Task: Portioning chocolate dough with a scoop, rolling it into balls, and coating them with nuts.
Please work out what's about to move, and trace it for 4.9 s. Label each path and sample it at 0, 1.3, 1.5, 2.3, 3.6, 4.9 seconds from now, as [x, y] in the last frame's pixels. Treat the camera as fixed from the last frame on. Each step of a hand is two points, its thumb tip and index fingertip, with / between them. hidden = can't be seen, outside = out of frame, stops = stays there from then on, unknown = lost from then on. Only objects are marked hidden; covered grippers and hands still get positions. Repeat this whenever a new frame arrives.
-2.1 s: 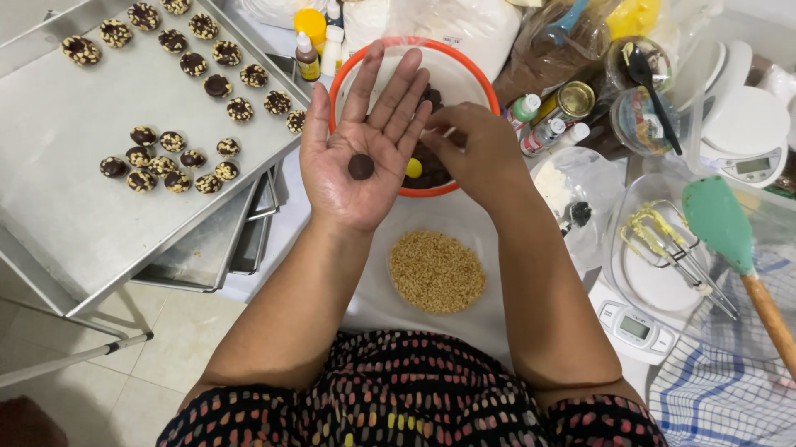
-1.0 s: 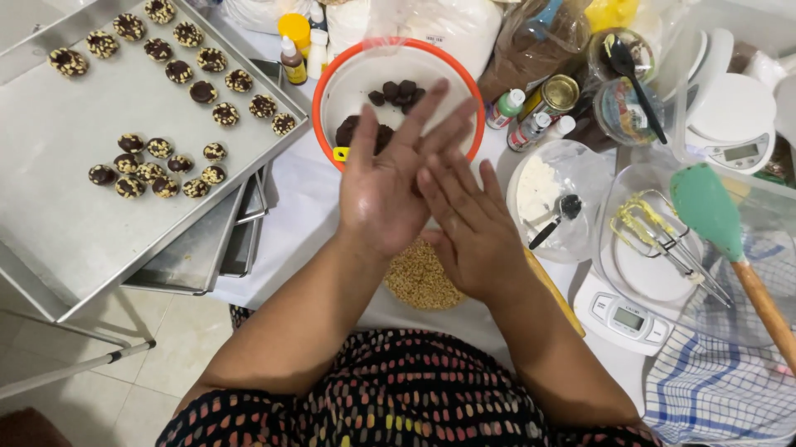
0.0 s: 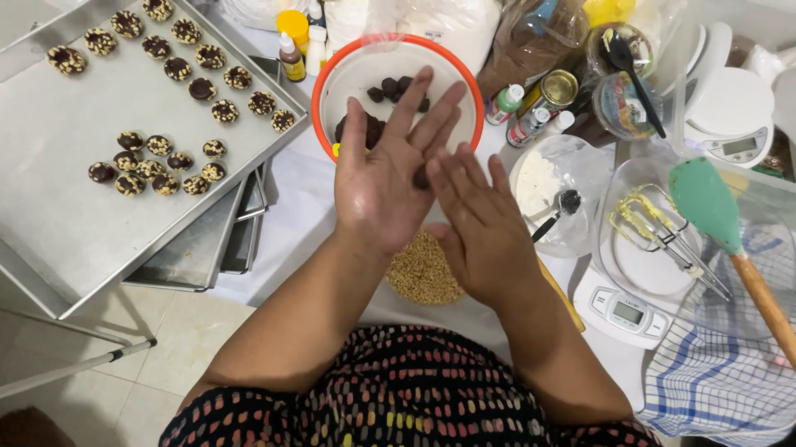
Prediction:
chocolate dough ball: [422, 179] [429, 175] [428, 179] [422, 194] [421, 233] [428, 221]
left hand: [352, 100]/[428, 71] [392, 97]/[466, 81] [409, 103]/[481, 90] [382, 102]/[461, 76] [334, 95]/[388, 59] [342, 97]/[396, 61]
right hand: [432, 225]/[435, 168] [441, 215]/[449, 157] [423, 262]/[412, 200] [495, 189]/[486, 161] [457, 233]/[441, 216] [440, 211]/[426, 203]

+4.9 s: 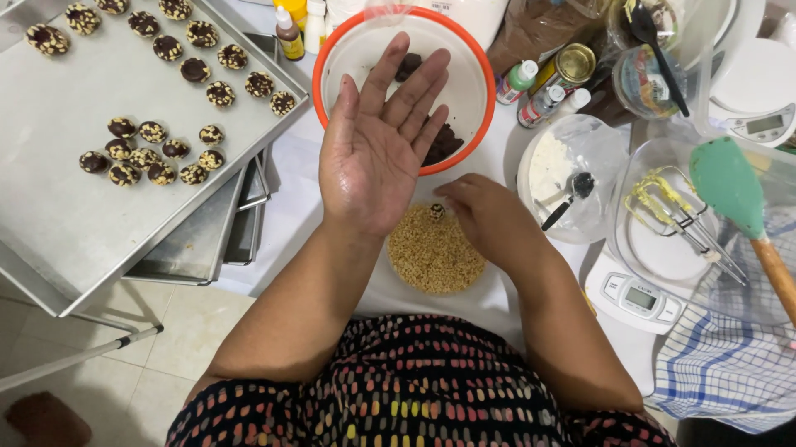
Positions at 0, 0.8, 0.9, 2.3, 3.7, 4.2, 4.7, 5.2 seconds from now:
chocolate dough ball: [437, 211] [435, 214] [438, 211] hidden hidden [447, 199] [497, 187] [490, 198]
left hand: [347, 82]/[404, 41] [347, 81]/[403, 42] [346, 81]/[401, 40] [396, 100]/[476, 77] [415, 108]/[493, 89] [421, 112]/[493, 92] [457, 139]/[488, 122] [483, 184]/[496, 166]
right hand: [449, 200]/[434, 193] [437, 222]/[420, 204] [436, 219]/[424, 203] [446, 267]/[434, 208] [429, 280]/[420, 222] [457, 223]/[475, 173] [514, 208]/[497, 166] [484, 206]/[503, 156]

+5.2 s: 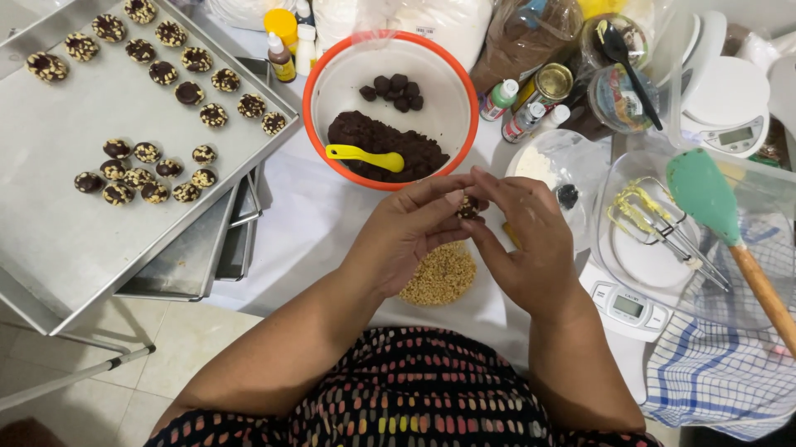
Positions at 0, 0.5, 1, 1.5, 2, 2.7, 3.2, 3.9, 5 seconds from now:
chocolate dough ball: [469, 207] [463, 206] [443, 182] [444, 181] [439, 182] [454, 187] [439, 198] [417, 214] [439, 227]
tapered wooden stick: [510, 233] [510, 233] [510, 233] [532, 271] [543, 279] [679, 199] [484, 181] [452, 218] [563, 284]
left hand: [462, 194]/[475, 177] [450, 192]/[472, 188] [427, 179]/[443, 160] [431, 180]/[444, 160] [427, 183]/[440, 162] [441, 191]/[459, 165] [449, 181]/[460, 150] [402, 126]/[470, 106] [432, 131]/[512, 116]
right hand: [464, 216]/[479, 168] [523, 197]/[502, 176] [567, 255]/[553, 244] [540, 285]/[552, 288] [545, 293]/[546, 273] [673, 195]/[739, 146] [460, 198]/[464, 148] [438, 214]/[436, 205] [548, 268]/[529, 239]

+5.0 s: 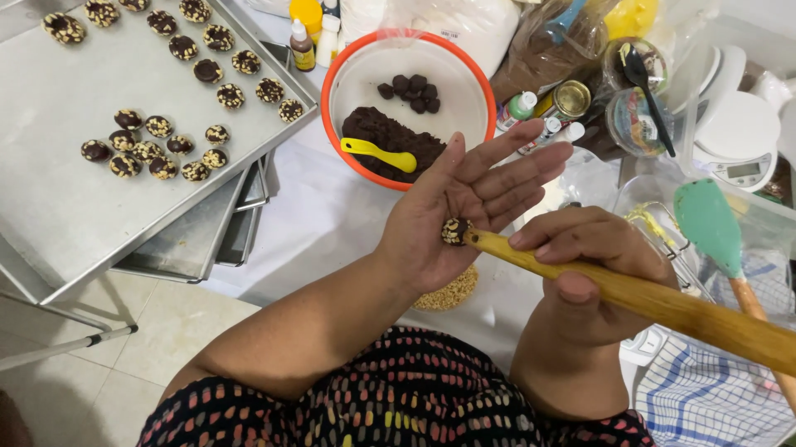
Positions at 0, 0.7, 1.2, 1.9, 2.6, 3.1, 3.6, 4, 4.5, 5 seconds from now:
tapered wooden stick: [641, 296] [635, 290] [630, 290] [624, 280] [621, 268] [622, 265] [624, 272] [623, 278] [623, 270] [640, 264]
left hand: [461, 134]/[540, 128] [460, 137]/[532, 125] [456, 139]/[533, 130] [442, 134]/[526, 125] [445, 137]/[527, 134] [461, 144]/[538, 146] [457, 141]/[539, 142] [453, 140]/[536, 140] [455, 143]/[538, 144] [439, 138]/[530, 128]
right hand: [570, 282]/[547, 252] [530, 253]/[538, 248] [505, 271]/[546, 251] [495, 285]/[545, 232] [533, 276]/[574, 229] [542, 268]/[636, 176] [498, 278]/[582, 237] [510, 269]/[564, 239] [492, 272]/[580, 234] [706, 300]/[663, 290]

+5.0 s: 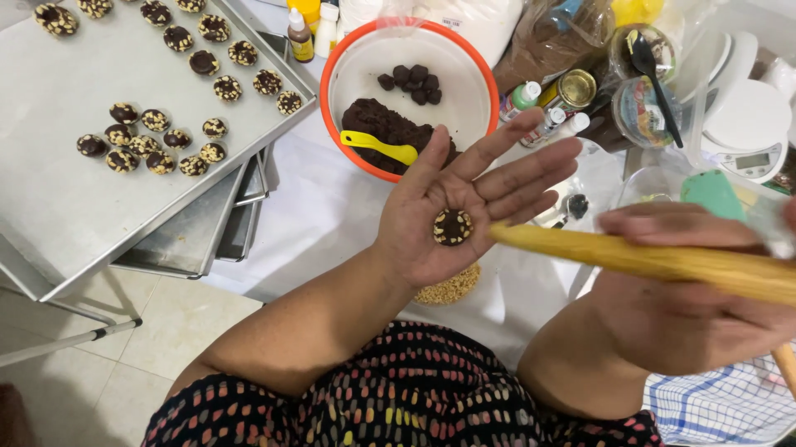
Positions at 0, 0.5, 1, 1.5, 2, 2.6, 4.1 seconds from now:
chocolate dough ball: [451, 227] [436, 208] [449, 211] [449, 206] [460, 206] [453, 202] [480, 170]
tapered wooden stick: [653, 261] [525, 219] [511, 222] [502, 228] [506, 216] [512, 221] [541, 173]
left hand: [443, 130]/[537, 119] [411, 113]/[496, 78] [424, 113]/[512, 78] [414, 112]/[498, 72] [415, 114]/[497, 81] [409, 116]/[477, 74] [463, 165]/[478, 151]
right hand: [722, 297]/[675, 286] [477, 223]/[483, 191] [466, 225]/[476, 189] [457, 232]/[470, 185] [458, 225]/[468, 182] [457, 221]/[468, 176] [488, 174]/[497, 157]

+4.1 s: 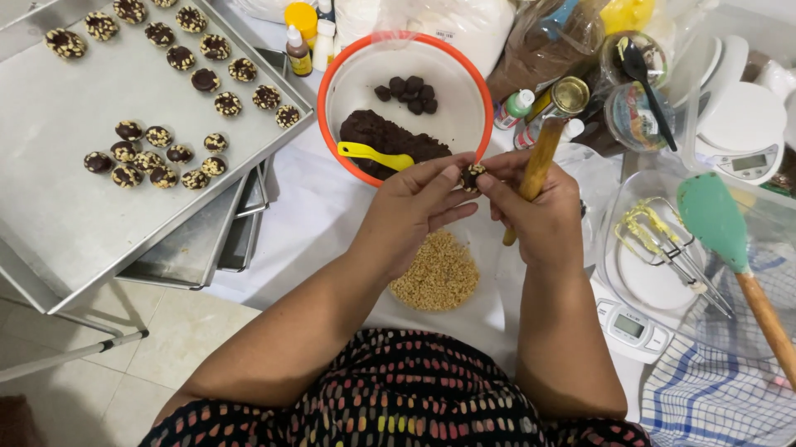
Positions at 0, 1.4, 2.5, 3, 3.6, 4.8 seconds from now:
chocolate dough ball: [474, 176] [237, 102] [255, 123] [247, 123] stops
tapered wooden stick: [534, 178] [531, 171] [532, 171] [569, 167] [511, 206] [509, 239]
left hand: [455, 172]/[471, 158] [230, 94]/[240, 88] [244, 113]/[250, 115] [248, 138]/[263, 141] [310, 222]/[314, 201] [390, 257]/[383, 230]
right hand: [481, 180]/[490, 163] [491, 164]/[484, 155] [492, 166]/[485, 155] [525, 157]/[517, 148] [500, 218]/[511, 194] [508, 263]/[510, 233]

